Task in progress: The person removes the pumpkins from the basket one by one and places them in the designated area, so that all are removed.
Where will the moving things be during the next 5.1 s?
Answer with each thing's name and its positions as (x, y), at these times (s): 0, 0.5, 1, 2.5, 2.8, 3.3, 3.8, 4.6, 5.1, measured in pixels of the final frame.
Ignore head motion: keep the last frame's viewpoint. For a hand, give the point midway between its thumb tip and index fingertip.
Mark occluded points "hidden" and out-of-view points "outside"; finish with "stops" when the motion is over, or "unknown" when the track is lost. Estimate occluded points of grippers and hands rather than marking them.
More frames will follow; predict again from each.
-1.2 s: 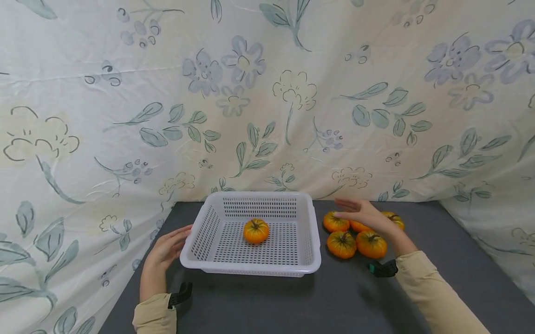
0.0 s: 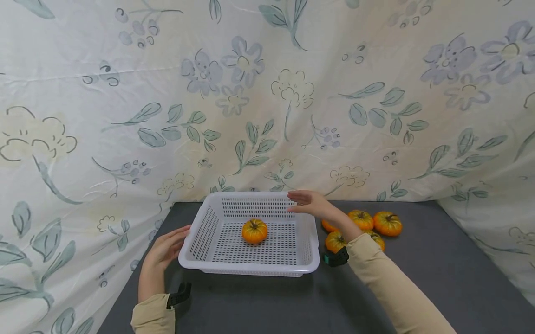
small orange pumpkin: (255, 231) (255, 231) (255, 231) (256, 232) (254, 236) (252, 241) (251, 243) (250, 233) (252, 224)
right hand: (291, 201) (281, 200) (273, 205) (259, 228) (259, 233) (255, 236) (253, 238) (254, 229) (257, 219)

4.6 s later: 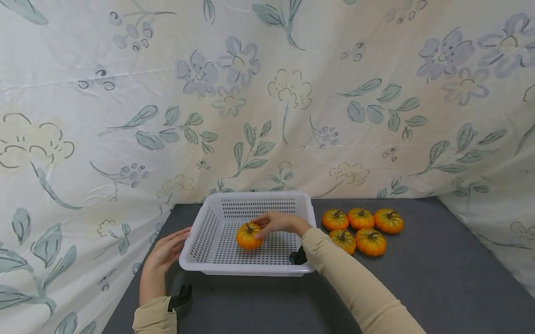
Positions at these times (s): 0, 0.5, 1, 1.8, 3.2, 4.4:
small orange pumpkin: (249, 236) (251, 227) (259, 219) (282, 215) (358, 215) (403, 241)
right hand: (253, 231) (257, 222) (266, 215) (291, 209) (372, 213) (417, 239)

